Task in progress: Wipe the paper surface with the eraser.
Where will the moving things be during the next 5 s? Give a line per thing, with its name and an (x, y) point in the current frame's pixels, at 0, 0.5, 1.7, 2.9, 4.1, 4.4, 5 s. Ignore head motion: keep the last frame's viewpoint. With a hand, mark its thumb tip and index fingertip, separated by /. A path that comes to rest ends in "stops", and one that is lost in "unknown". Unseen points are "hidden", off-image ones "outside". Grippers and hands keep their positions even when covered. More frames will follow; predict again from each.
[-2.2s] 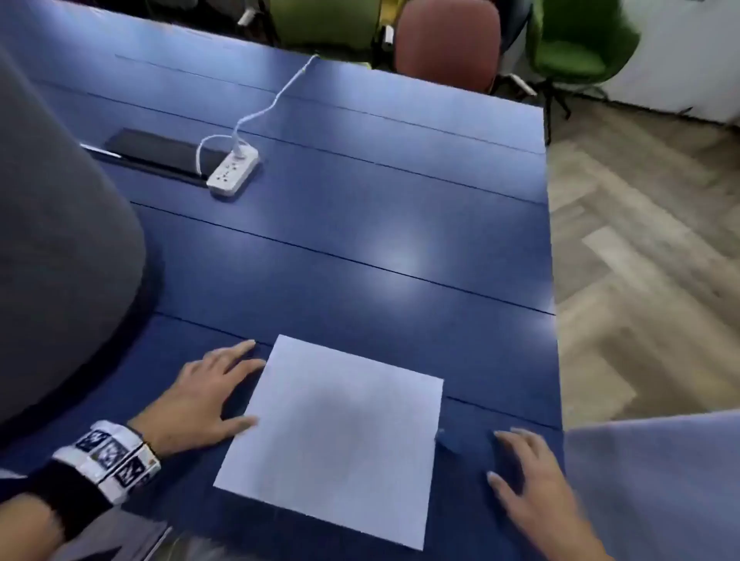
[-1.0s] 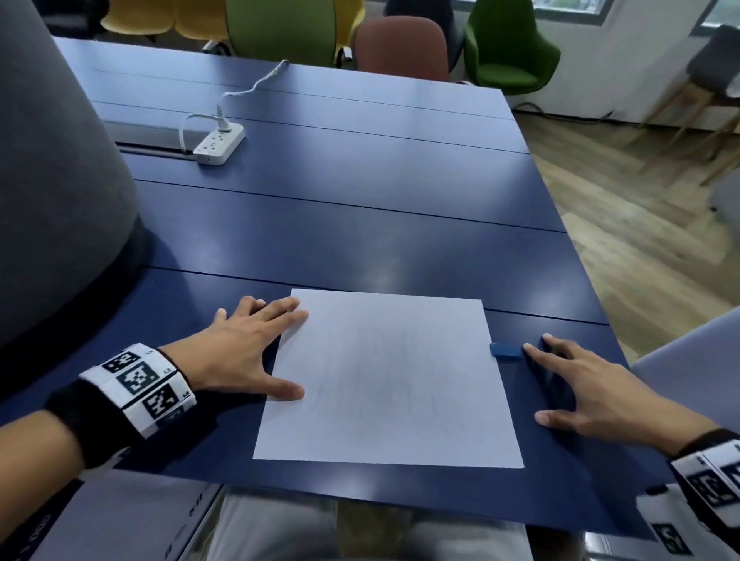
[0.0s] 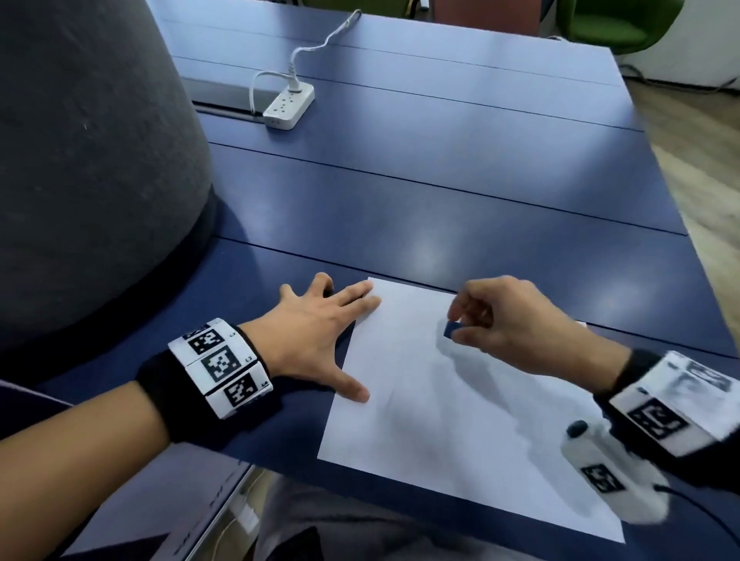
small blue eraser: (452, 330) (396, 318) (399, 300) (381, 348) (379, 347) (369, 361) (364, 391)
left hand: (369, 401)/(378, 299) (372, 395)/(382, 294) (363, 404)/(381, 292) (362, 405)/(381, 291) (354, 414)/(381, 290) stops
right hand: (453, 336)/(456, 324) (396, 320)/(397, 316) (401, 298)/(399, 296) (383, 348)/(385, 344) (380, 348)/(378, 344) (372, 359)/(368, 357) (368, 391)/(360, 389)

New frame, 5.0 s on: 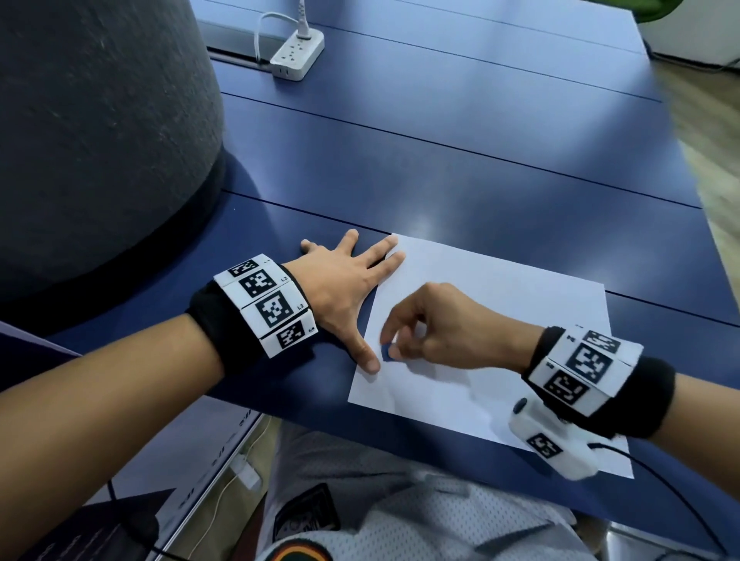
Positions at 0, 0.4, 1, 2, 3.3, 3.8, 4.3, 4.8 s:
small blue eraser: (387, 350) (388, 346) (405, 290) (411, 292) (403, 352) (387, 350) (403, 344) (407, 365)
right hand: (393, 349)/(385, 348) (393, 346)/(387, 343) (409, 287)/(409, 287) (413, 290)/(415, 288) (409, 347)/(408, 345) (392, 350)/(390, 348) (409, 342)/(405, 340) (412, 365)/(410, 363)

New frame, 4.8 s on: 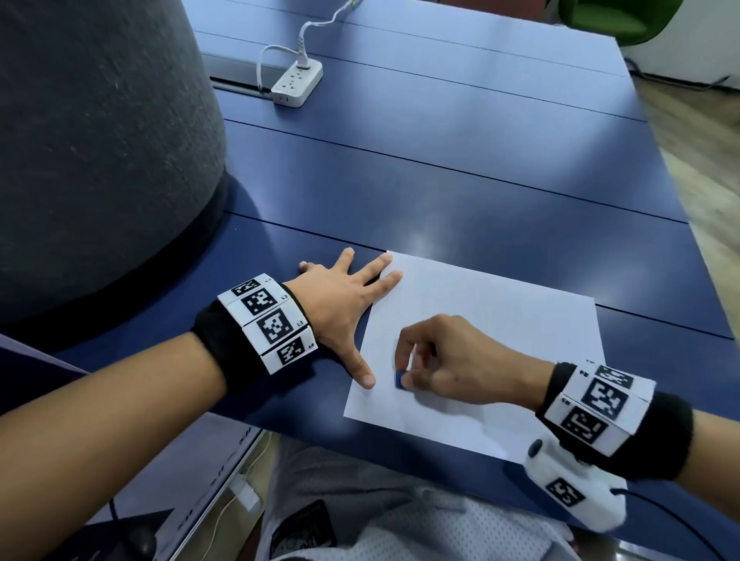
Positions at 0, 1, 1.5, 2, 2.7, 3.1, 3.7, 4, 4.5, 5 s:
small blue eraser: (400, 378) (418, 283) (402, 311) (408, 276) (427, 281) (428, 292) (428, 286) (426, 306) (423, 317) (407, 378)
left hand: (368, 390)/(396, 273) (368, 390)/(398, 273) (367, 391)/(399, 271) (369, 389)/(396, 267) (367, 390)/(400, 274) (366, 390)/(404, 275) (367, 391)/(415, 278) stops
right hand: (405, 379)/(403, 376) (419, 283)/(421, 279) (405, 312)/(404, 310) (407, 274)/(410, 271) (428, 280)/(429, 278) (430, 293)/(431, 290) (429, 285)/(430, 282) (429, 306)/(430, 304) (425, 316)/(427, 312) (413, 377)/(411, 375)

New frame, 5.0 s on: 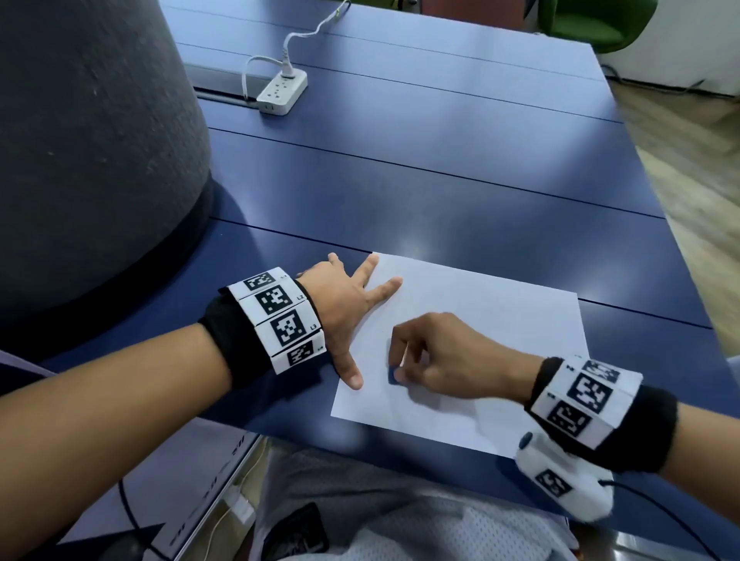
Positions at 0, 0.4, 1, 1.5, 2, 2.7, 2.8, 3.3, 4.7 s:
small blue eraser: (393, 375) (396, 336) (389, 331) (388, 306) (393, 291) (409, 301) (400, 335) (404, 332) (505, 386)
left hand: (356, 391)/(401, 276) (358, 391)/(399, 274) (357, 389)/(381, 265) (357, 389)/(387, 267) (356, 389)/(386, 268) (353, 385)/(395, 272) (353, 386)/(398, 272) (352, 385)/(398, 272) (405, 383)/(375, 301)
right hand: (400, 374)/(398, 372) (399, 336)/(399, 334) (391, 330)/(392, 327) (387, 307)/(389, 303) (394, 290)/(394, 287) (412, 299)/(412, 297) (407, 334)/(405, 332) (407, 331)/(406, 330) (498, 385)/(474, 345)

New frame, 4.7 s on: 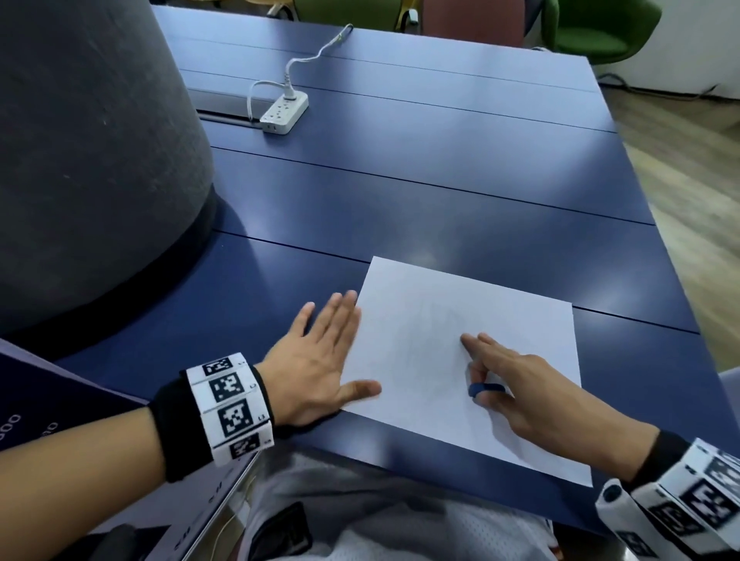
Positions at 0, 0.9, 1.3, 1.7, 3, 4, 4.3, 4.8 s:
small blue eraser: (484, 389) (499, 392) (470, 360) (412, 288) (399, 338) (391, 356) (393, 348) (417, 288)
left hand: (381, 382)/(361, 307) (420, 365)/(417, 299) (390, 340)/(398, 277) (374, 365)/(399, 275) (364, 375)/(400, 277) stops
right hand: (478, 387)/(455, 348) (496, 391)/(467, 337) (467, 364)/(470, 360) (417, 288)/(414, 281) (406, 336)/(397, 336) (403, 354)/(390, 353) (406, 345)/(393, 346) (426, 286)/(414, 288)

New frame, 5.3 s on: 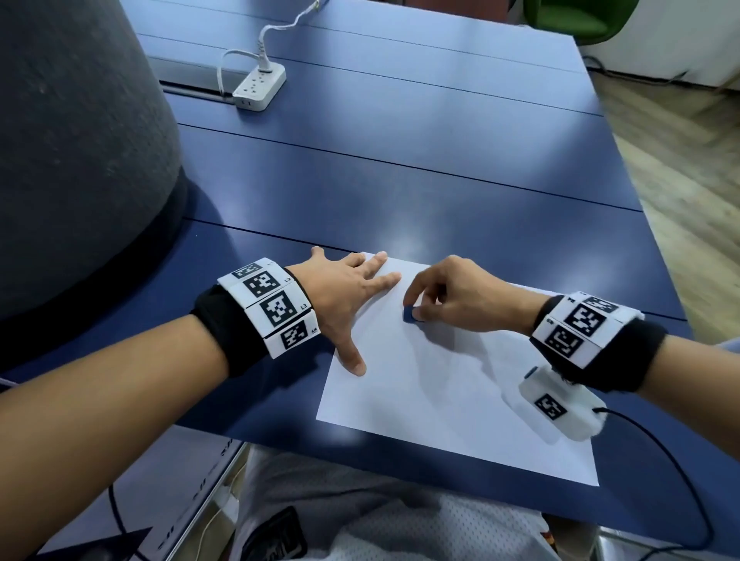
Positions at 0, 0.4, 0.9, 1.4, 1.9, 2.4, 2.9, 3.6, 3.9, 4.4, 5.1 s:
small blue eraser: (409, 313) (415, 305) (418, 301) (414, 324) (406, 361) (405, 352) (397, 368) (405, 319) (419, 296) (415, 326) (418, 349)
right hand: (417, 310)/(407, 312) (422, 301)/(414, 302) (430, 300)/(419, 300) (423, 320)/(412, 322) (422, 353)/(405, 358) (418, 349)/(402, 349) (411, 364)/(395, 366) (417, 319)/(406, 318) (430, 296)/(419, 296) (424, 326)/(415, 325) (427, 346)/(416, 347)

